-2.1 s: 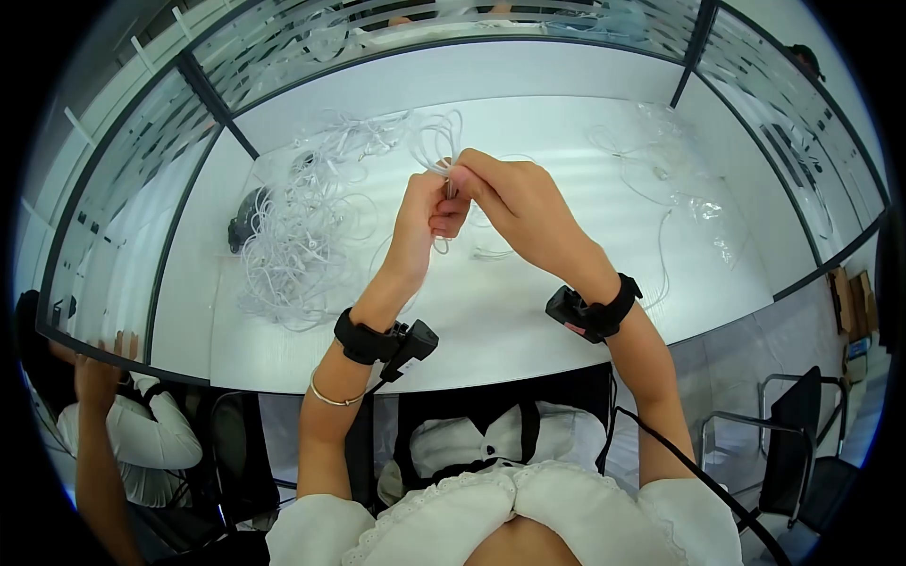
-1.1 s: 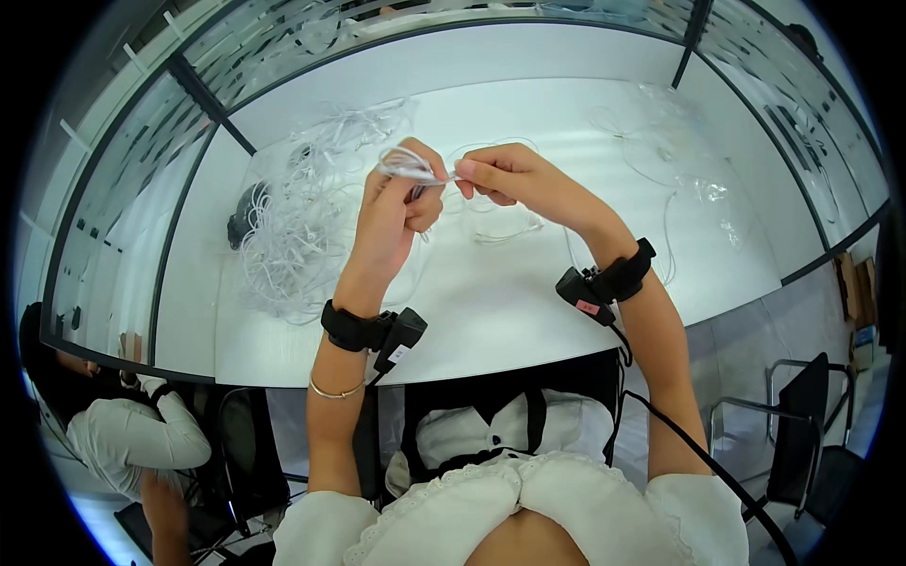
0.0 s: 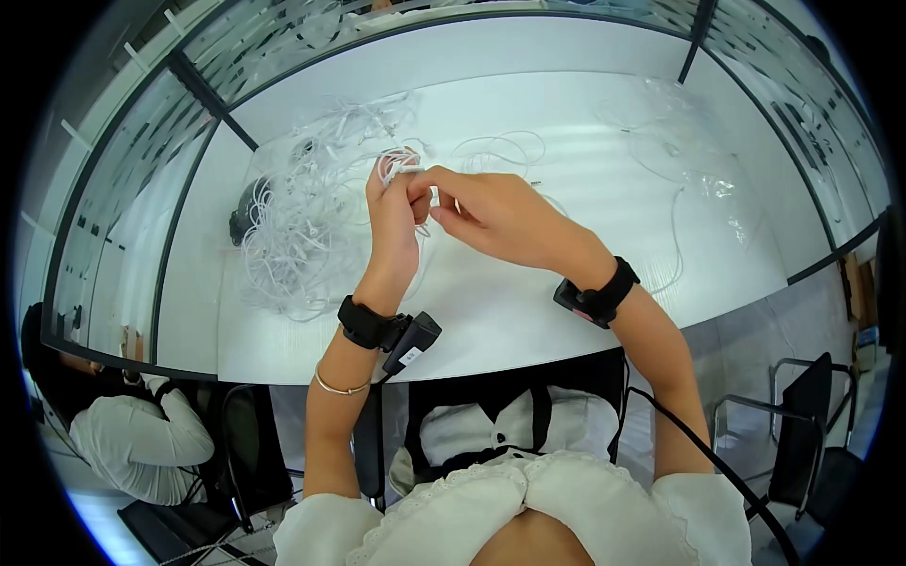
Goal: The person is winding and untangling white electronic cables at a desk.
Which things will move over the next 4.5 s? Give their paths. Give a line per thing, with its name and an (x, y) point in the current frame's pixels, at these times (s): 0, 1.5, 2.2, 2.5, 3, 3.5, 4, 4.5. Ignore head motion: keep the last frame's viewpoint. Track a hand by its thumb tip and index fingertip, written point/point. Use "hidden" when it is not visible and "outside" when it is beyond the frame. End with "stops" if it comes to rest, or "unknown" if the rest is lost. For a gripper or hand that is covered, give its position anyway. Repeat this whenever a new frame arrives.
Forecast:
coiled white earphone cable: (402, 168) (417, 151) (435, 150) (443, 156) (443, 153) (437, 155) (436, 165) (431, 164)
left hand: (411, 171)/(412, 168) (422, 154)/(426, 164) (434, 158)/(449, 173) (444, 162)/(457, 178) (438, 153)/(442, 179) (422, 146)/(443, 174) (416, 148)/(441, 173) (413, 144)/(429, 176)
right hand: (440, 217)/(420, 191) (446, 181)/(437, 151) (448, 160)/(449, 155) (454, 165)/(466, 165) (448, 164)/(462, 158) (441, 175)/(453, 167) (436, 181)/(445, 172) (435, 183)/(446, 177)

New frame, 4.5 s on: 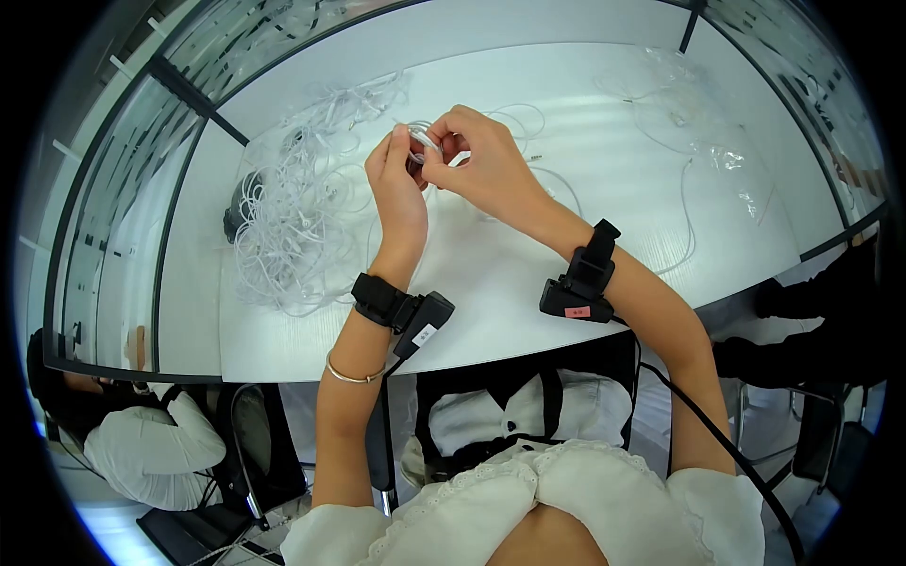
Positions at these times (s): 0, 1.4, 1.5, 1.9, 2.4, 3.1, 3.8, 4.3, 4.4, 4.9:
coiled white earphone cable: (420, 141) (423, 147) (429, 147) (422, 146) (421, 139) (418, 145) (430, 140) (432, 141) (438, 146) (476, 121)
left hand: (400, 121)/(419, 154) (413, 128)/(417, 154) (412, 126)/(425, 154) (405, 124)/(419, 154) (394, 115)/(414, 146) (388, 122)/(405, 153) (404, 126)/(413, 150) (410, 123)/(427, 151) (420, 123)/(440, 155) (469, 141)/(467, 161)
right hand: (426, 161)/(438, 155) (435, 155)/(446, 167) (442, 156)/(451, 169) (432, 152)/(444, 158) (431, 138)/(438, 153) (427, 154)/(441, 177) (445, 129)/(449, 151) (449, 118)/(444, 146) (451, 118)/(447, 142) (493, 77)/(494, 95)

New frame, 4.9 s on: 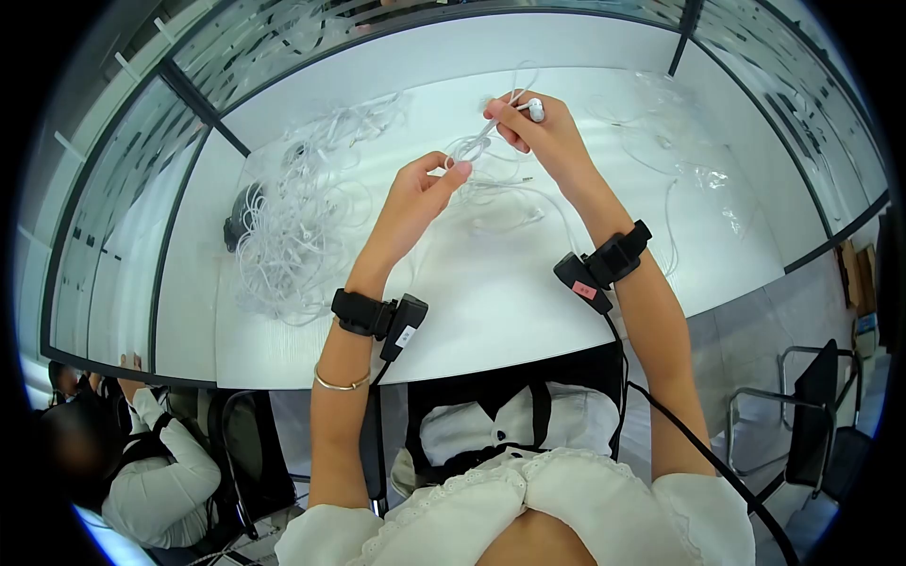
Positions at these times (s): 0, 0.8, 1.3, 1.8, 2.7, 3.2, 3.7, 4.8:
coiled white earphone cable: (474, 144) (449, 152) (455, 160) (449, 162) (462, 171) (442, 181) (418, 175) (434, 141)
left hand: (467, 163)/(464, 181) (452, 165)/(454, 179) (458, 171)/(451, 189) (437, 154)/(453, 175) (448, 167)/(460, 189) (425, 158)/(426, 188) (391, 143)/(383, 186) (416, 119)/(411, 147)
right hand: (491, 104)/(491, 120) (464, 153)/(467, 143) (473, 165)/(479, 159) (465, 154)/(468, 158) (482, 158)/(470, 155) (470, 179)/(462, 170) (466, 181)/(487, 176) (455, 161)/(454, 138)

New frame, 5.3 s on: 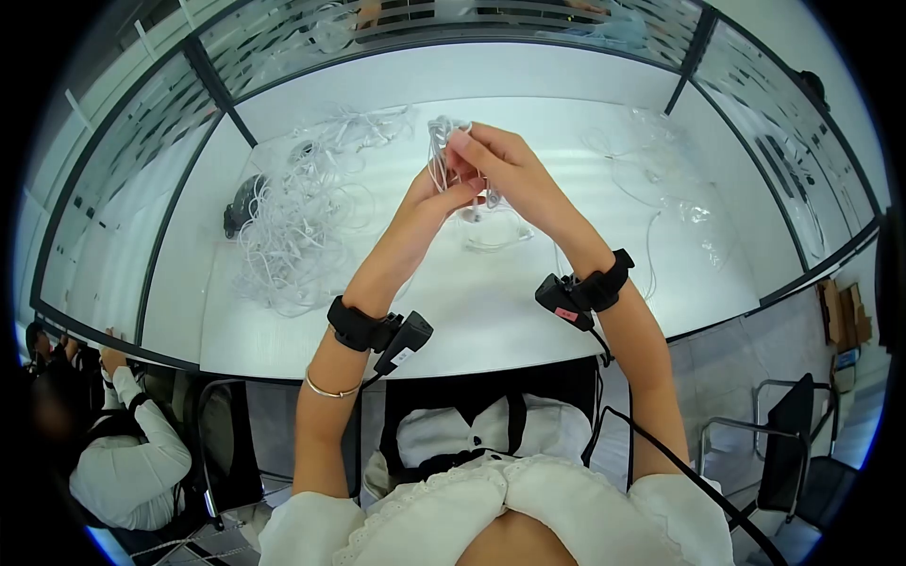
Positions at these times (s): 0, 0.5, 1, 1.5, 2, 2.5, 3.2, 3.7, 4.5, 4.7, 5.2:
coiled white earphone cable: (446, 153) (470, 170) (474, 171) (452, 154) (417, 116) hidden hidden hidden hidden hidden hidden
loose white earphone cable: (495, 226) (495, 226) (495, 226) (495, 226) (495, 226) (483, 189) (576, 146) (586, 124) (452, 136) (481, 164) (502, 180)
left hand: (473, 180)/(480, 157) (491, 201)/(484, 174) (474, 183)/(491, 196) (457, 159)/(466, 173) (432, 124)/(394, 110) (425, 124)/(416, 117) (209, 131)/(224, 136) (217, 153)/(211, 157) (347, 139)/(345, 148) (362, 142)/(369, 138) (481, 176)/(485, 182)
right hand: (458, 134)/(465, 168) (476, 140)/(476, 147) (483, 138)/(483, 139) (502, 132)/(493, 129) (504, 160)/(497, 154) (500, 197)/(501, 176) (607, 120)/(603, 124) (620, 54)/(608, 63) (533, 99)/(536, 118) (512, 114)/(519, 137) (517, 97)/(516, 114)

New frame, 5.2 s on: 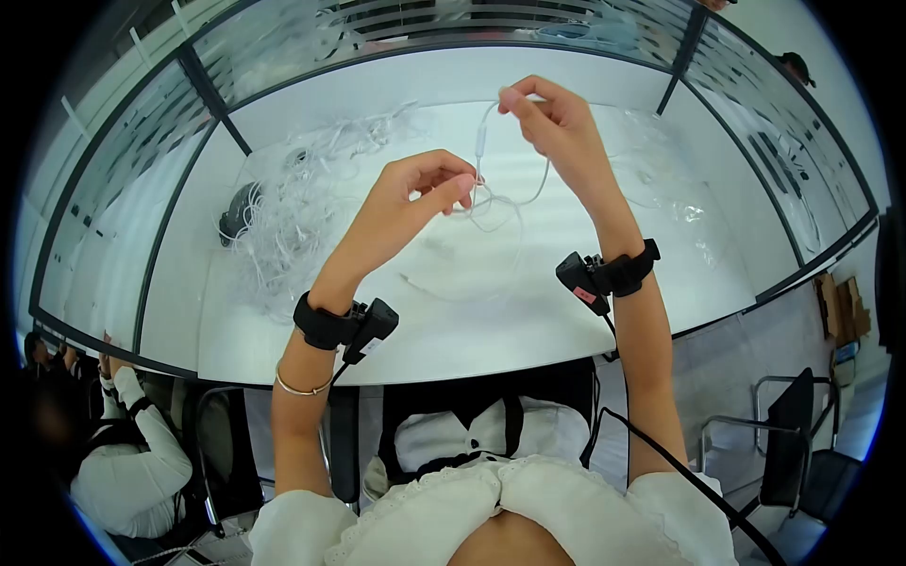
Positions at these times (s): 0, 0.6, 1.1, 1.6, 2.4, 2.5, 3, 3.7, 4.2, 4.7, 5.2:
loose white earphone cable: (490, 184) (447, 189) (439, 189) (393, 166) (420, 191) (426, 174) (457, 163) (470, 146) (462, 143) (441, 148) (466, 152)
left hand: (469, 181)/(473, 186) (430, 152)/(435, 167) (416, 153)/(421, 165) (337, 146)/(343, 150) (390, 142)/(396, 153) (380, 141)/(385, 150) (429, 125)/(430, 135) (396, 61)/(410, 67) (330, 54)/(347, 56) (368, 73)/(369, 83) (420, 153)/(421, 161)
right hand: (503, 103)/(503, 119) (467, 185)/(459, 175) (459, 183)/(457, 180) (497, 189)/(498, 199) (441, 207)/(452, 216) (456, 177)/(461, 191) (471, 163)/(465, 146) (537, 114)/(515, 143) (549, 106)/(499, 113) (515, 131)/(488, 131) (533, 127)/(522, 124)

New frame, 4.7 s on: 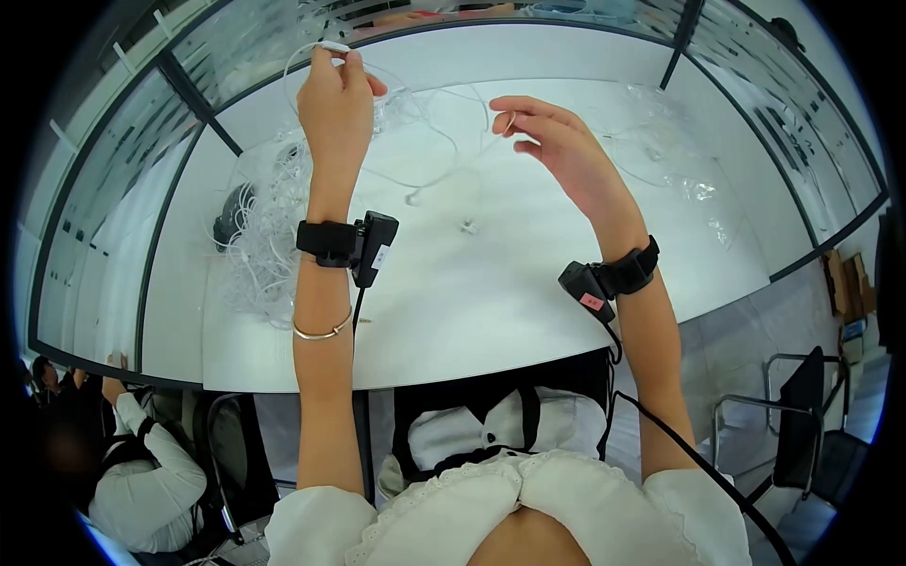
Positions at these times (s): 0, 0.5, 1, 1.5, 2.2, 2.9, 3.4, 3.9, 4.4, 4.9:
loose white earphone cable: (442, 130) (469, 134) (444, 124) (419, 120) (436, 161) (452, 66) (535, 155) (560, 192) (527, 206) (466, 177)
left hand: (354, 55)/(356, 65) (418, 139)/(420, 147) (380, 97)/(378, 109) (360, 45)/(369, 58) (423, 112)/(387, 155) (262, 92)/(243, 138) (452, 172)/(442, 190) (493, 199)/(472, 195) (374, 229)/(358, 238) (257, 277)/(245, 302)
right hand: (524, 108)/(492, 109) (541, 104)/(529, 101) (527, 133)/(511, 139) (517, 133)/(507, 109) (435, 100)/(427, 77) (591, 26)/(598, 48) (685, 88)/(683, 106) (689, 126)/(686, 140) (665, 150)/(666, 160) (671, 114)/(665, 117)

